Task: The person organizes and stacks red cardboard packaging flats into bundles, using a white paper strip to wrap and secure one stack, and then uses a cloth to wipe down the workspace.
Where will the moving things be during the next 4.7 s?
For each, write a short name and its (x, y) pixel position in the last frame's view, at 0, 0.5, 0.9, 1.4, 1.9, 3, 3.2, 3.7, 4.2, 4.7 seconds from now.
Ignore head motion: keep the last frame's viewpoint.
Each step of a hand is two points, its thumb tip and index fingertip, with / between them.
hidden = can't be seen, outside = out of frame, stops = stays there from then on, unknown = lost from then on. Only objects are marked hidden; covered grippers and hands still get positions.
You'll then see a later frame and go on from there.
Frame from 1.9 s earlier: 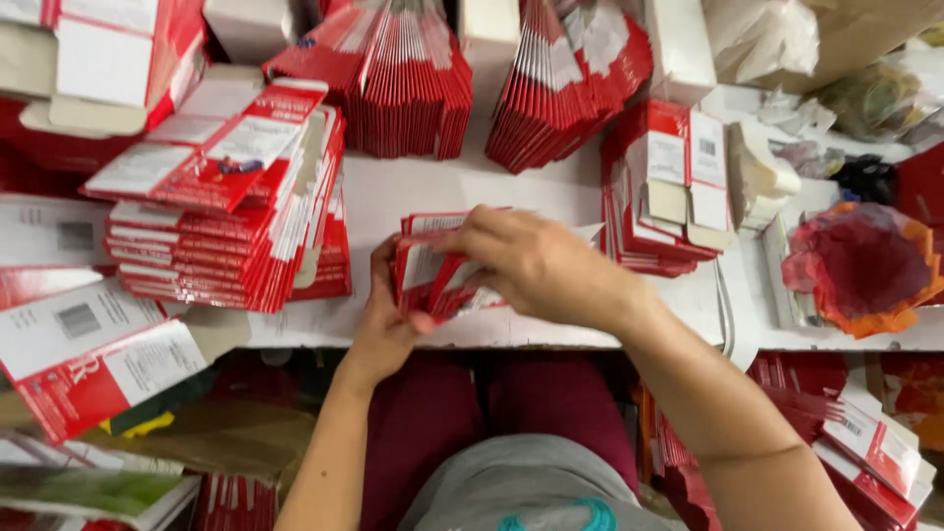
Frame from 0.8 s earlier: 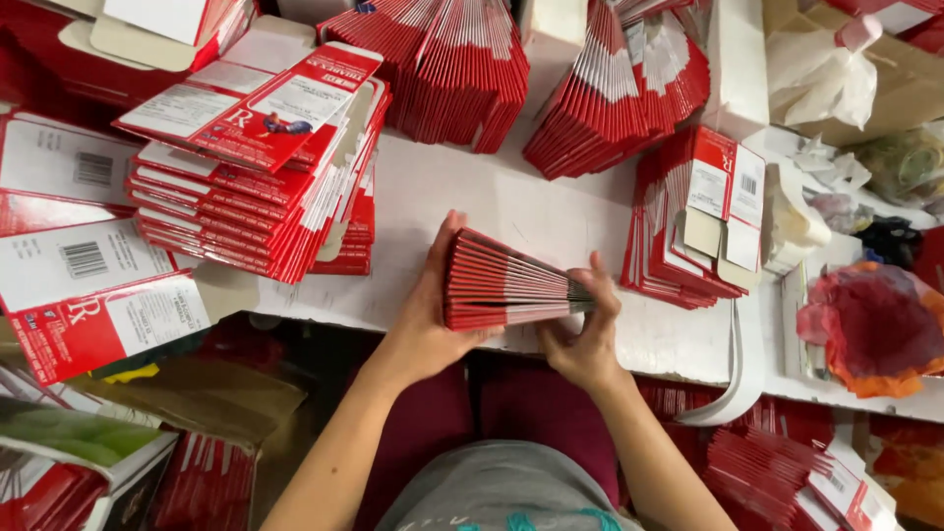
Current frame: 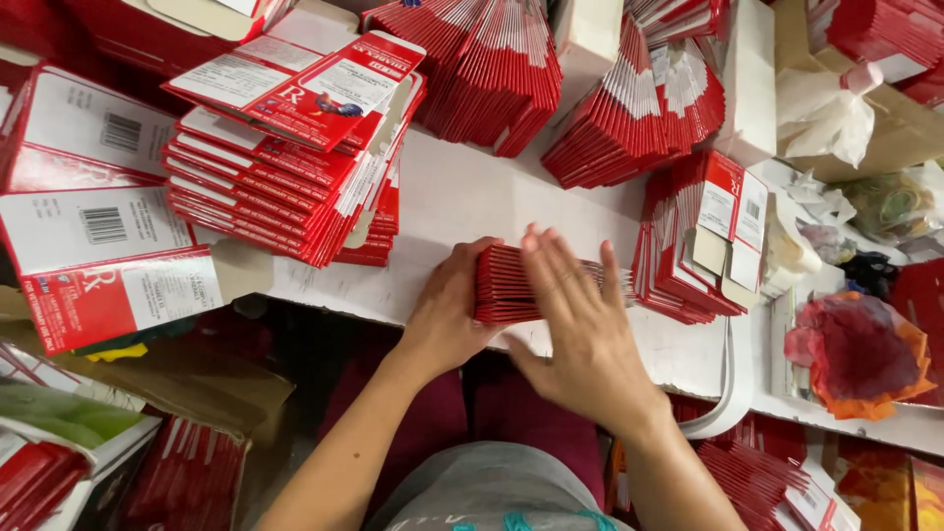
bundle of red carton flats: (524, 285) (551, 319) (551, 316) (532, 293) (521, 293) (530, 302) (534, 294) (573, 349) (512, 350) (426, 349)
red-stained orange cloth: (858, 351) (858, 351) (858, 351) (858, 351) (858, 351) (858, 351) (858, 351) (858, 351) (858, 351) (800, 350)
left hand: (520, 315)/(490, 241) (548, 336)/(530, 247) (551, 336)/(535, 258) (497, 323)/(533, 227) (478, 312)/(502, 247) (512, 315)/(524, 268) (509, 313)/(519, 269) (533, 366)/(535, 323) (515, 379)/(500, 331) (378, 345)/(400, 325)
right hand: (506, 332)/(533, 237) (532, 330)/(555, 277) (538, 333)/(555, 280) (538, 333)/(568, 249) (540, 338)/(563, 255) (507, 367)/(556, 248) (518, 364)/(572, 256) (565, 395)/(609, 340) (734, 340)/(786, 310) (838, 365)/(849, 371)

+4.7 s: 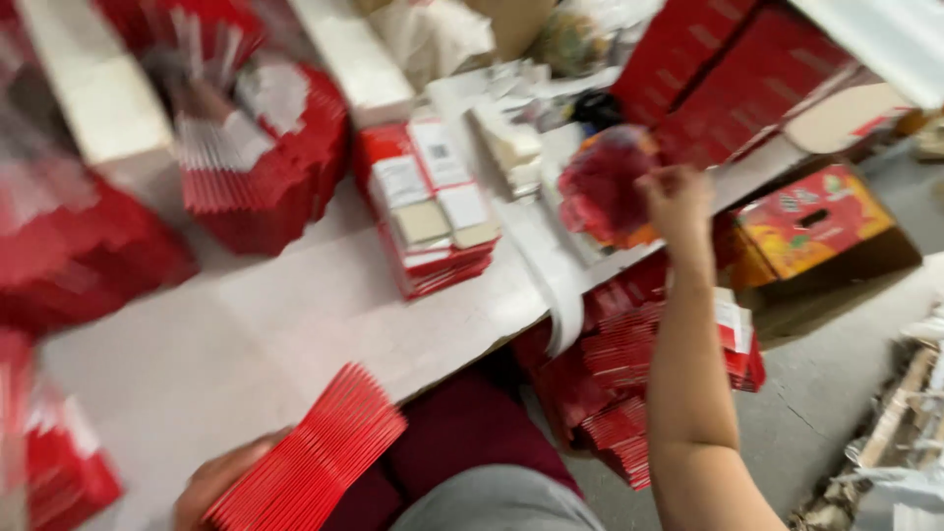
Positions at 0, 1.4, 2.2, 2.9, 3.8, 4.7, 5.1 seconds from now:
bundle of red carton flats: (310, 457) (353, 476) (324, 413) (315, 388) (285, 457) (334, 470) (336, 497)
red-stained orange cloth: (612, 187) (332, 384) (298, 373) (319, 330) (364, 369) (348, 388) (359, 348)
left hand: (252, 502)/(268, 460) (351, 496)/(322, 465) (297, 401)/(293, 392) (303, 402)/(270, 349) (303, 495)/(260, 440) (329, 504)/(310, 452) (345, 498)/(297, 493)
right hand: (643, 179)/(657, 175) (363, 402)/(364, 385) (349, 398)/(324, 378) (387, 361)/(365, 360) (396, 381)/(381, 353) (380, 342)/(343, 357) (401, 328)/(380, 309)

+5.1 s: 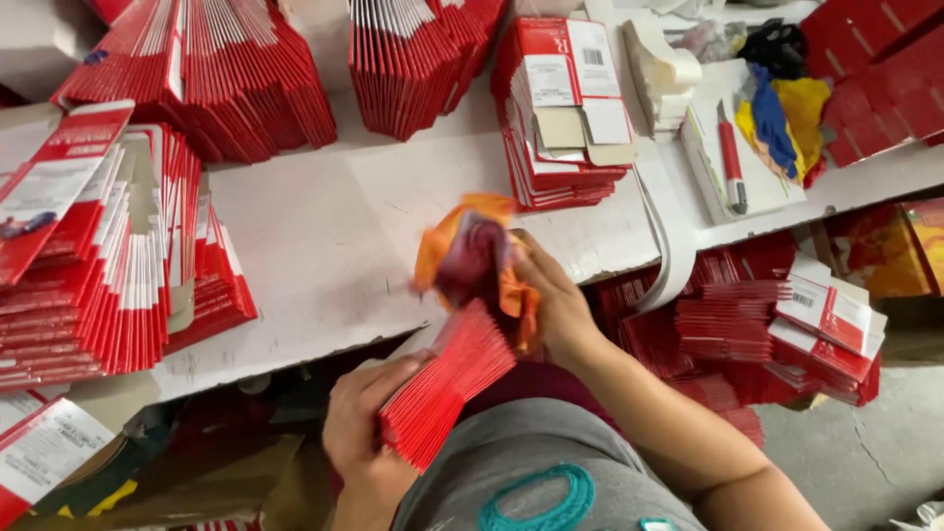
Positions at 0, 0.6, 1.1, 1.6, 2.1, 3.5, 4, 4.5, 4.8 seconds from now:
bundle of red carton flats: (443, 383) (436, 380) (431, 388) (418, 396) (413, 370) (412, 413) (408, 399) (373, 413) (395, 402)
red-stained orange cloth: (476, 265) (488, 309) (493, 338) (492, 354) (525, 320) (469, 367) (492, 404) (443, 395) (507, 335)
left hand: (445, 389)/(415, 366) (437, 382)/(411, 365) (446, 378)/(415, 365) (428, 379)/(402, 366) (431, 387)/(387, 358) (434, 394)/(400, 379) (422, 395)/(387, 383) (395, 403)/(354, 392) (400, 404)/(354, 391)
right hand: (516, 259)/(497, 238) (491, 317)/(470, 297) (491, 335)/(506, 329) (513, 305)/(517, 289) (527, 279)/(513, 256) (490, 317)/(486, 293) (506, 347)/(517, 343) (448, 342)/(445, 305) (485, 279)/(464, 261)

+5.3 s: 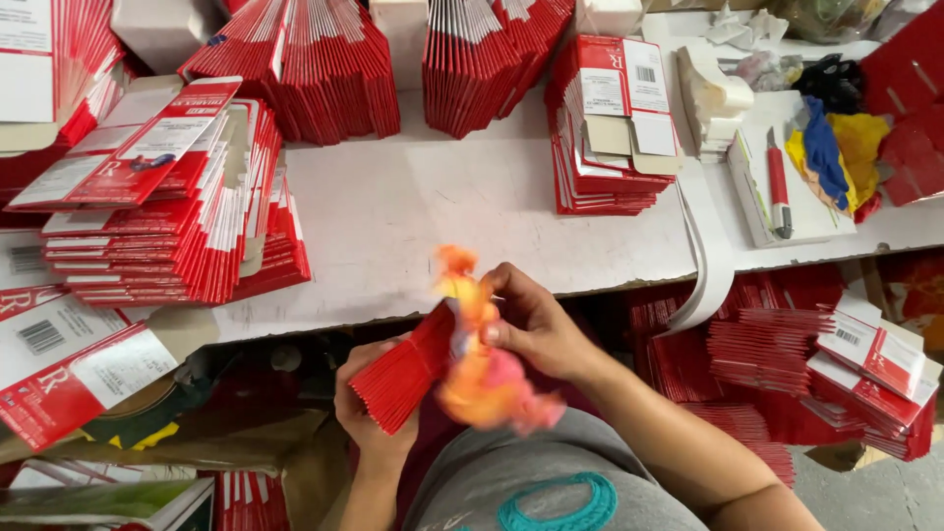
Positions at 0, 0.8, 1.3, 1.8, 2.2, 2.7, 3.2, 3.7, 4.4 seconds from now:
bundle of red carton flats: (406, 372) (402, 355) (455, 392) (457, 414) (452, 421) (450, 422) (454, 422) (457, 422) (474, 393)
red-stained orange cloth: (484, 354) (908, 191) (845, 206) (831, 190) stops
left hand: (423, 367)/(389, 348) (369, 366)/(400, 329) (428, 354)/(460, 326) (400, 352)/(473, 315) (394, 350)/(471, 314) (379, 392)/(463, 316) (396, 378)/(469, 313) (400, 397)/(471, 320) (473, 386)/(415, 307)
right hand: (500, 314)/(488, 291) outside (913, 200)/(904, 186) (530, 354)/(522, 320) (504, 349)/(491, 330) (501, 365)/(494, 347) (493, 354)/(469, 343) (463, 393)/(478, 355) (468, 371)/(446, 316)

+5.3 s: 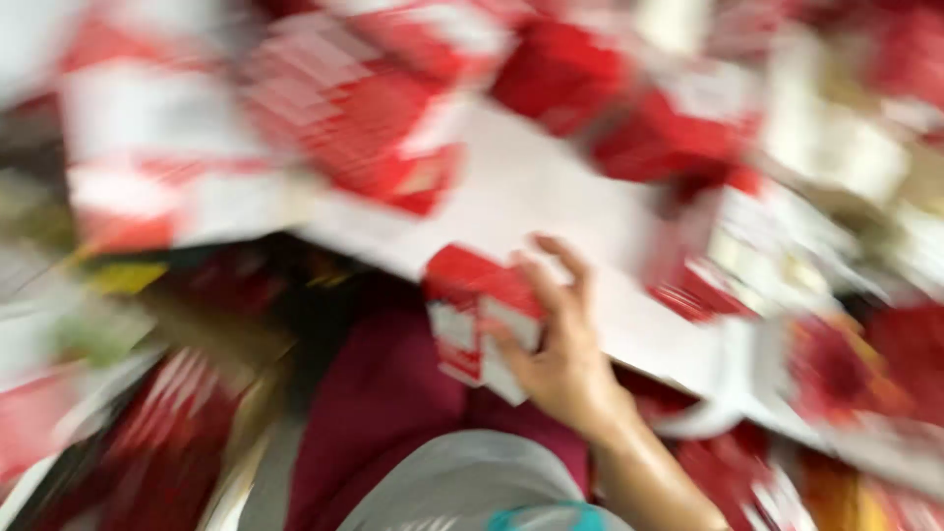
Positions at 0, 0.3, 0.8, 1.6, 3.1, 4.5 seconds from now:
bundle of red carton flats: (479, 317) (601, 341) (513, 348) (538, 351) (698, 331) hidden
tall stack of red and white carton flats: (715, 251) (715, 251) (715, 251) (715, 251) (728, 278) (622, 309)
right hand: (494, 325)/(524, 255) (598, 357)/(620, 280) (528, 394)/(516, 333) (666, 274)/(645, 271) (725, 349)/(689, 348) (600, 377)/(608, 263)

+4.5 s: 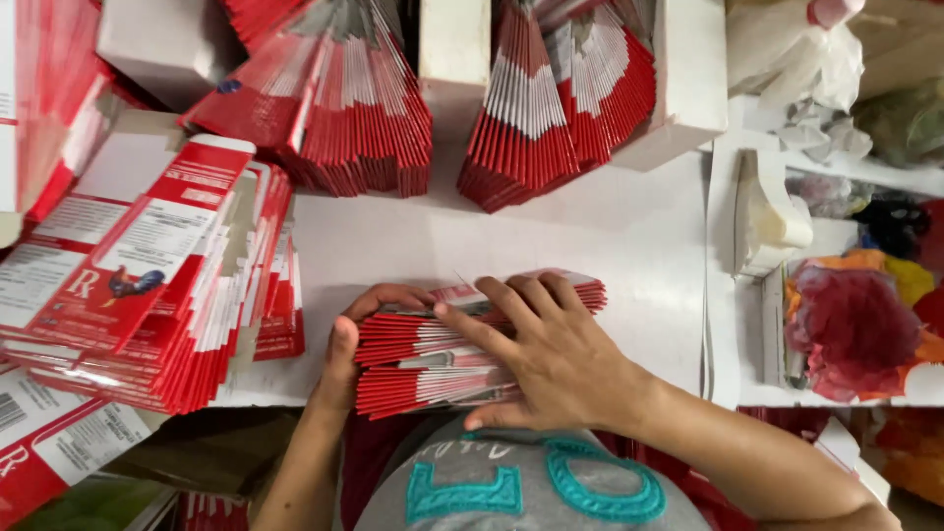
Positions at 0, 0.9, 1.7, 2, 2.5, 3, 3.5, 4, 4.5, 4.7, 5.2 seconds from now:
tall stack of red and white carton flats: (472, 354) (465, 332) (488, 303) (500, 305) (517, 322) (527, 324) (539, 328) (542, 330) (521, 344) (497, 354) (471, 355)
thin bunch of red carton flats: hidden hidden hidden hidden hidden hidden hidden hidden (536, 231) (536, 234) (315, 261)
left hand: (335, 322)/(417, 309) (333, 279)/(410, 287) (365, 316)/(392, 230) (399, 239)/(431, 237) (547, 240)/(521, 223) (551, 220)/(562, 208) (564, 266)/(564, 240) (567, 241)/(581, 222) (530, 251)/(566, 232) (527, 252)/(571, 240) (372, 297)/(253, 289)
right hand: (468, 437)/(444, 304) (544, 354)/(527, 248) (613, 341)/(563, 242) (597, 321)/(565, 228) (566, 308)/(567, 229) (561, 318)/(567, 236) (564, 319)/(571, 237) (561, 322)/(566, 248) (557, 443)/(536, 288) (541, 445)/(510, 299) (514, 391)/(516, 269)

